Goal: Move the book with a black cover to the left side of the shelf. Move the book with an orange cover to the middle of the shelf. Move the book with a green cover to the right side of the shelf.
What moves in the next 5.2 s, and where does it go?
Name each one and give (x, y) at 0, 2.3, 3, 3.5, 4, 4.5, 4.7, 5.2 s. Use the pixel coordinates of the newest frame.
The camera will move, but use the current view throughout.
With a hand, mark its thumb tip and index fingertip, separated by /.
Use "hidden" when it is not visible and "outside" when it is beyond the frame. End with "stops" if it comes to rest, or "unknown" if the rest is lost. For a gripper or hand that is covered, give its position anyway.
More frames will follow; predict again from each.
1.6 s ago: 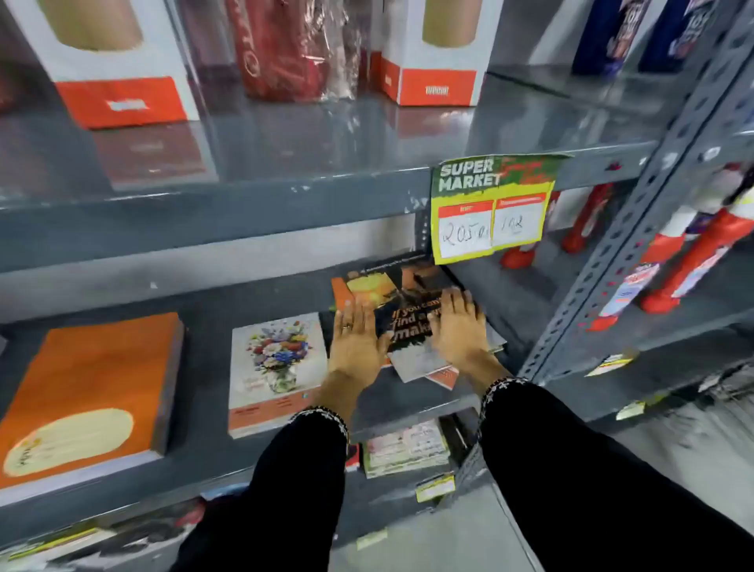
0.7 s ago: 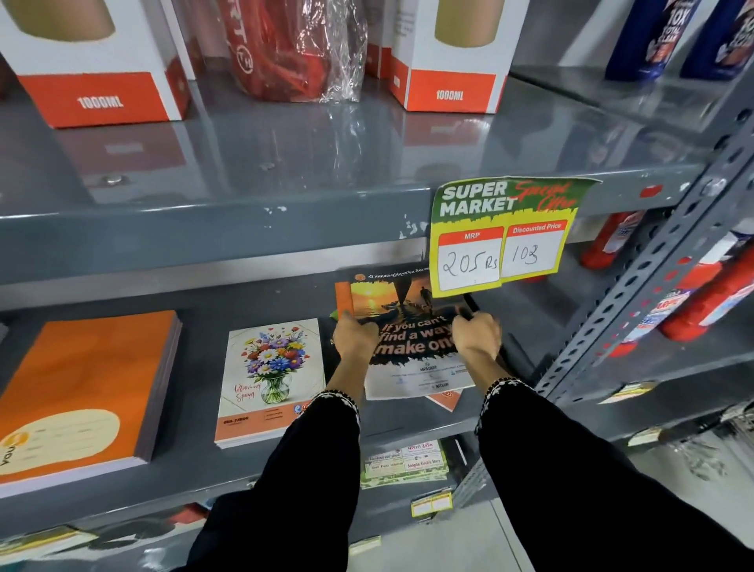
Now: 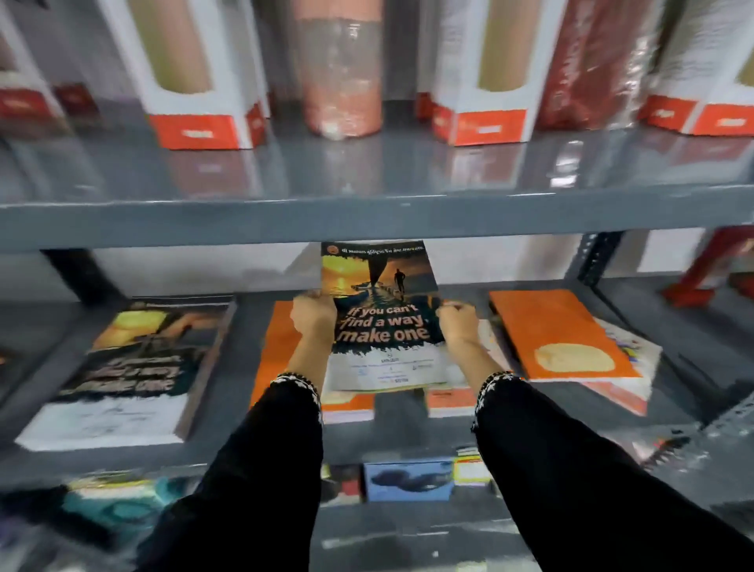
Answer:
black notebook with slogan cover: (381, 315) hidden (143, 362) stops
orange notebook: (558, 334) (566, 328) (326, 342) (310, 354) stops
white notebook with flower bouquet cover: (630, 366) (630, 366) (630, 366) (630, 366) (617, 355) (587, 342) (519, 338) (473, 358)
left hand: (319, 294)/(318, 301) (513, 326)/(525, 329) (263, 344)/(272, 334) (381, 321)/(378, 308) (562, 339)/(551, 334) (538, 329)/(539, 335) (479, 331)/(478, 340) (448, 339)/(456, 340)
right hand: (442, 316)/(434, 314) (611, 333)/(612, 339) (368, 360)/(376, 355) (490, 321)/(481, 321) (638, 351)/(648, 356) (613, 349)/(613, 353) (548, 338)/(552, 333) (536, 337)/(529, 339)

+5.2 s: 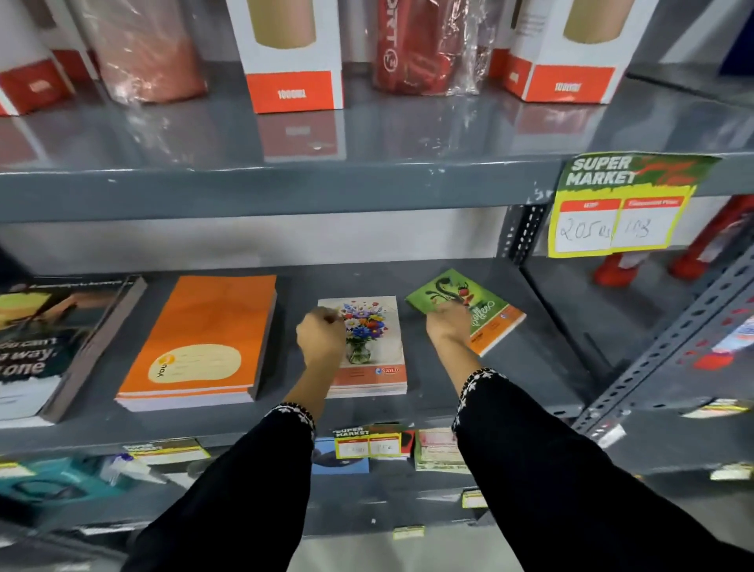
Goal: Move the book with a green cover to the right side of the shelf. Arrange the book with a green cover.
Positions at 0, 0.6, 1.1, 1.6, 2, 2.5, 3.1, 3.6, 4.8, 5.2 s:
green Coffee notebook: (469, 307) (468, 305) (478, 325) (359, 324) (348, 338) stops
left hand: (333, 321)/(345, 322) (449, 318)/(445, 323) (439, 325)/(442, 323) (317, 312)/(319, 320) (311, 352)/(311, 347) (308, 366)/(314, 357) (313, 389)/(312, 366) (298, 387)/(314, 376) (308, 384)/(315, 375) (307, 382)/(314, 377)
right hand: (435, 318)/(432, 320) (496, 317)/(503, 314) (508, 340)/(522, 352) (395, 351)/(400, 344) (393, 353)/(395, 364) (391, 364)/(390, 354) (401, 389)/(399, 357) (397, 386)/(401, 362) (389, 388)/(397, 367) (393, 389)/(401, 368)

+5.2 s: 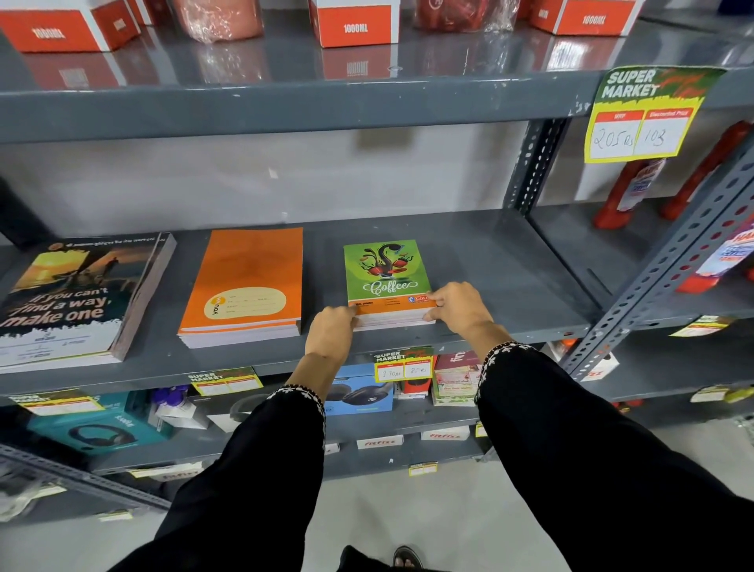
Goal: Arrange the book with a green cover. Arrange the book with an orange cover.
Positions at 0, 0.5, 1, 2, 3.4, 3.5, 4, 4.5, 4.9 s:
left hand: (350, 314)/(353, 312) (345, 318)/(350, 310) (334, 317)/(335, 302) (168, 333)/(188, 319) (172, 337)/(185, 332) (172, 334)/(185, 330) (172, 334)/(184, 326) (158, 334)/(171, 321) (13, 341)/(16, 316)
right hand: (426, 316)/(431, 299) (426, 315)/(429, 303) (403, 314)/(420, 274) (281, 325)/(286, 304) (295, 327)/(281, 302) (287, 324)/(283, 305) (290, 325)/(297, 309) (291, 325)/(290, 299) (140, 327)/(144, 303)

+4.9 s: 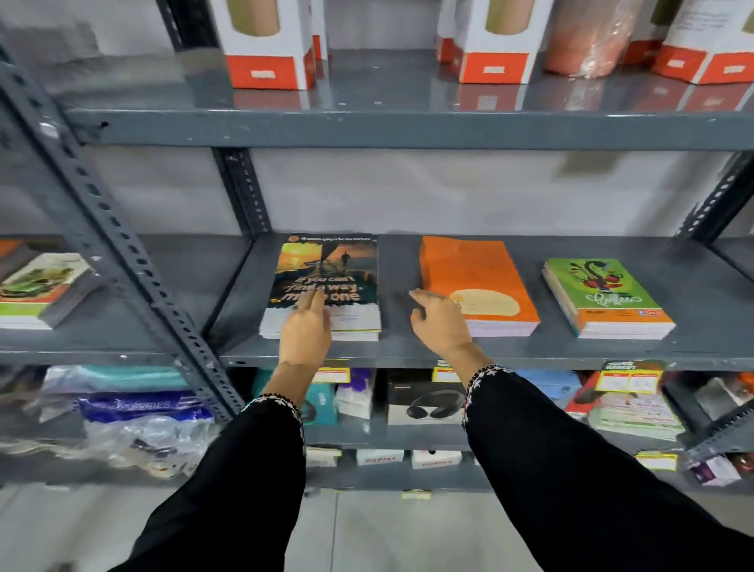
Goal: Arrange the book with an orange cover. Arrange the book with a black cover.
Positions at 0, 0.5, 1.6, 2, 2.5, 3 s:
left hand: (323, 309)/(317, 290) (260, 335)/(262, 316) (253, 332)/(276, 319) (254, 334)/(274, 323) (253, 329)/(264, 334) (251, 328)/(267, 328)
right hand: (418, 310)/(411, 290) (348, 335)/(368, 309) (350, 331)/(346, 311) (356, 327)/(341, 308) (364, 328)/(367, 312) (368, 328)/(368, 317)

